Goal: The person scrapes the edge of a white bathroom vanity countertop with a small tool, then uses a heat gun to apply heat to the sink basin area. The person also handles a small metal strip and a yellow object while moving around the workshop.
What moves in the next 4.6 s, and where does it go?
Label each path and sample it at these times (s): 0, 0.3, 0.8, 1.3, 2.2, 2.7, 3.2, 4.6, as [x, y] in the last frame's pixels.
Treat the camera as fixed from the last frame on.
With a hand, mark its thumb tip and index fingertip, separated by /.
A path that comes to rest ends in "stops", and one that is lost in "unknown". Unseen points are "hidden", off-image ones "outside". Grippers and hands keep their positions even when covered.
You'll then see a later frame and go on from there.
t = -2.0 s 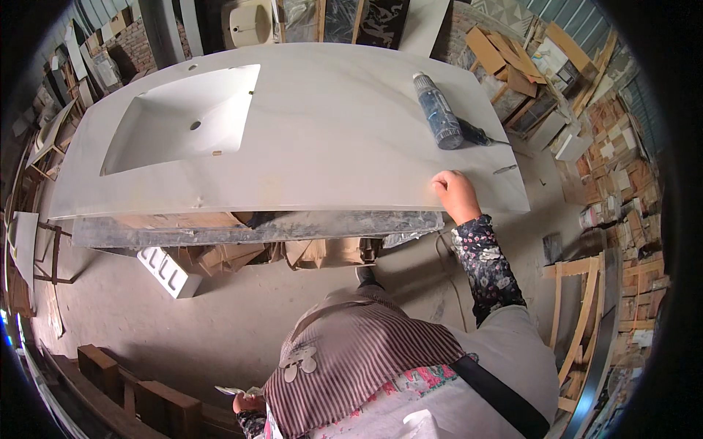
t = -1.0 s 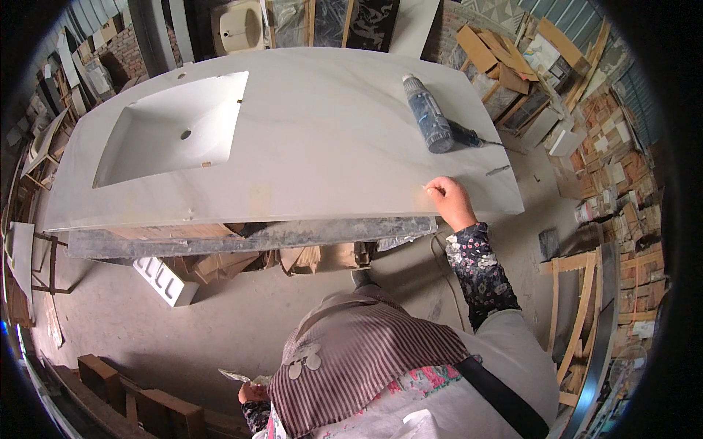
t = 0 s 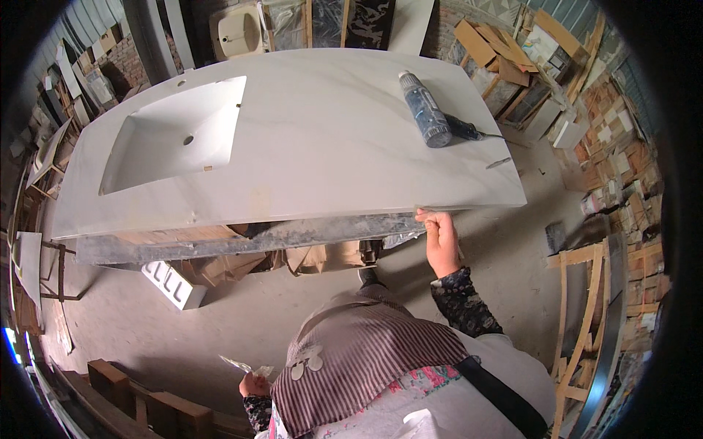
crumpled wad of clear tape: [250, 369] [245, 343] [324, 298] [328, 279] [285, 307] [293, 308] [293, 308] [300, 283]
left hand: [248, 372]/[252, 376] [245, 346]/[251, 348] [313, 298]/[310, 307] [325, 294]/[320, 277] [277, 310]/[284, 316] [283, 309]/[290, 314] [282, 308]/[289, 312] [309, 306]/[300, 289]
right hand: [430, 219]/[426, 220] [392, 262]/[393, 261] [335, 271]/[332, 261] [359, 258]/[344, 231] [421, 181]/[419, 178] [419, 184]/[418, 182] [418, 188]/[420, 183] [334, 269]/[325, 275]

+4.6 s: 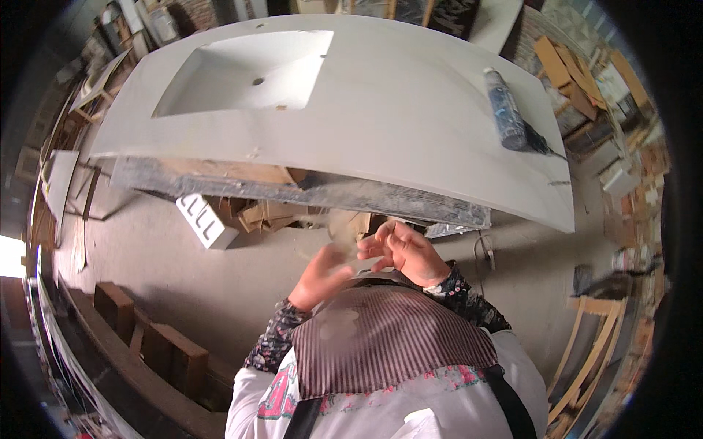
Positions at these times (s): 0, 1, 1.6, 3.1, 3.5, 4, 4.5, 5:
crumpled wad of clear tape: [347, 244] [324, 256] [282, 284] [280, 293] [282, 287] [313, 252] [317, 265] [320, 272]
left hand: [351, 268]/[345, 249] [311, 251]/[320, 252] [275, 284]/[283, 281] [272, 296]/[279, 291] [272, 287]/[283, 285] [318, 264]/[314, 250] [318, 267]/[320, 272] [315, 275]/[319, 281]
right hand: [392, 235]/[380, 240] [348, 247]/[340, 238] [341, 127]/[338, 124] [342, 134]/[342, 132] [343, 164]/[347, 164] [337, 251]/[338, 247] [351, 138]/[350, 133] [347, 132]/[342, 130]

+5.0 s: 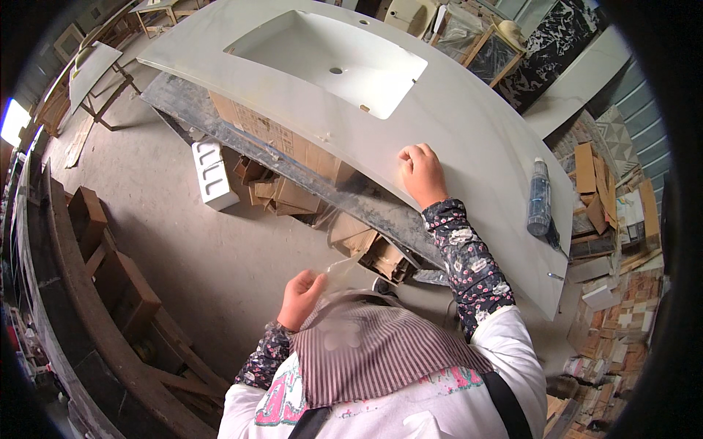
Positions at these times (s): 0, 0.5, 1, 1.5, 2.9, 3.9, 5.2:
crumpled wad of clear tape: [327, 277] [326, 278] [323, 282] [322, 286] [281, 256] [188, 123] [264, 89]
left hand: [322, 277]/[322, 284] [321, 278]/[322, 285] [314, 281]/[317, 286] [310, 280]/[313, 286] [283, 275]/[285, 253] [121, 203]/[128, 204] [122, 143]/[126, 146]
right hand: [409, 161]/[405, 157] [408, 159]/[405, 158] [407, 160]/[406, 159] [411, 197]/[410, 199] [286, 285]/[282, 239] [195, 122]/[193, 111] [266, 78]/[280, 75]

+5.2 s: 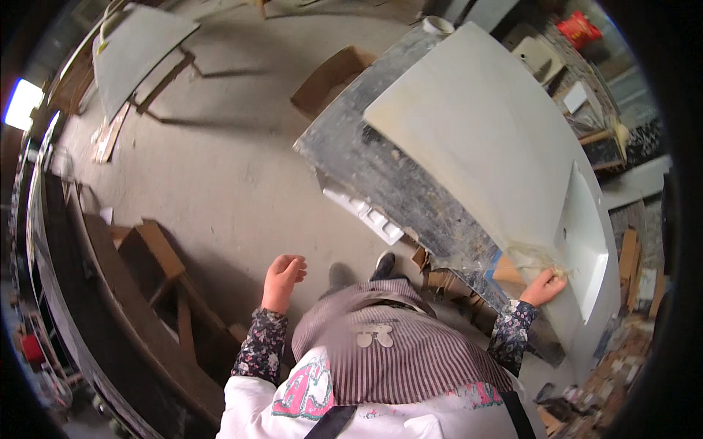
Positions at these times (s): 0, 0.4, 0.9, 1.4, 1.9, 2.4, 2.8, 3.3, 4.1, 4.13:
crumpled wad of clear tape: [538, 266] [533, 269] [511, 283] [512, 243] [505, 244] [508, 241] stops
long strip of clear tape: hidden hidden hidden hidden hidden hidden [381, 97] [362, 110] [371, 136] [371, 136]
left hand: [297, 259]/[302, 260] [361, 124]/[361, 122] [384, 88]/[381, 86] [381, 88]/[377, 87] [379, 90]/[374, 85] [374, 91]/[369, 87] [382, 96]/[382, 88] [351, 107]/[352, 108] [363, 165]/[367, 161] [364, 166]/[368, 161]
right hand: [552, 270]/[559, 269] [537, 278]/[548, 274] [509, 288]/[507, 278] [510, 251]/[511, 237] [505, 253]/[508, 238] [507, 247]/[510, 234] stops

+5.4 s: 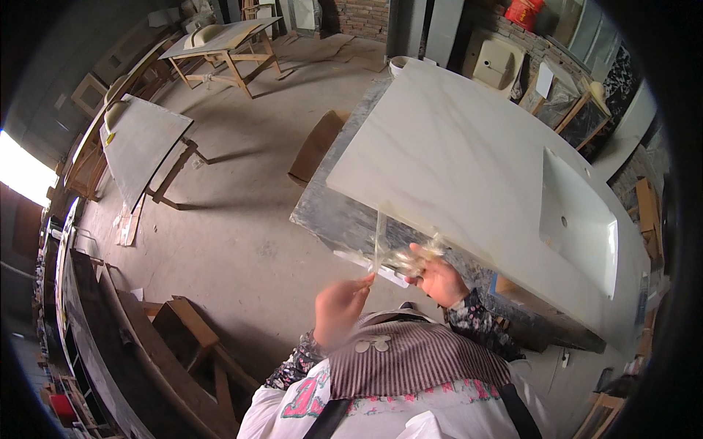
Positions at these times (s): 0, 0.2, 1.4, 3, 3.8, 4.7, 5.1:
crumpled wad of clear tape: [420, 255] [391, 242] [474, 352] hidden hidden [490, 368] [491, 368]
long strip of clear tape: [380, 239] [386, 267] [473, 288] [564, 387] outside hidden hidden
left hand: [361, 291]/[363, 287] [367, 311]/[370, 307] [352, 297]/[359, 299] [454, 206]/[449, 204] [447, 204]/[442, 203] [450, 213]/[446, 210] [456, 205]/[448, 198]
right hand: [427, 257]/[408, 248] [412, 231]/[388, 235] [479, 343]/[473, 340] unknown

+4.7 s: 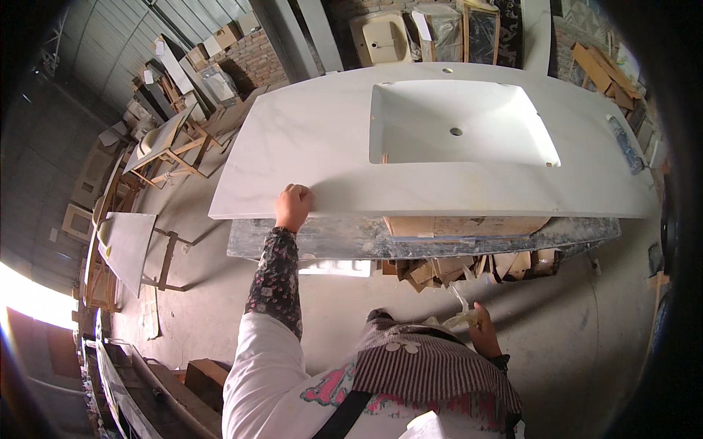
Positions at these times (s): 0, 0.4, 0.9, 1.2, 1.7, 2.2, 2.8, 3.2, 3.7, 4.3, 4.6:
crumpled wad of clear tape: [461, 318] [458, 318] [460, 318] [463, 312] [454, 305] [462, 298] [518, 280] [529, 278] [530, 277] [521, 276] [551, 257]
short piece of clear tape: [311, 200] [313, 196] [313, 222] [409, 288] hidden hidden hidden hidden hidden hidden hidden
short piece of clear tape: hidden hidden hidden hidden hidden hidden hidden hidden [458, 191] [468, 214] [468, 221]
left hand: [308, 194]/[306, 193] [309, 184]/[302, 183] [312, 241]/[313, 243] [394, 294]/[399, 288] [440, 299]/[446, 283] [458, 185]/[458, 180] [453, 184]/[452, 183] [448, 183]/[446, 185] [453, 179]/[448, 180] [459, 228]/[461, 229] [470, 242]/[473, 243]
right hand: [471, 327]/[476, 304] [465, 328]/[468, 307] [466, 330]/[473, 308] [459, 325]/[467, 294] [451, 312]/[453, 309] [461, 309]/[468, 298] [517, 284]/[514, 275] [530, 283]/[525, 277] [531, 285]/[526, 276] [527, 286]/[526, 274] [551, 262]/[552, 257]

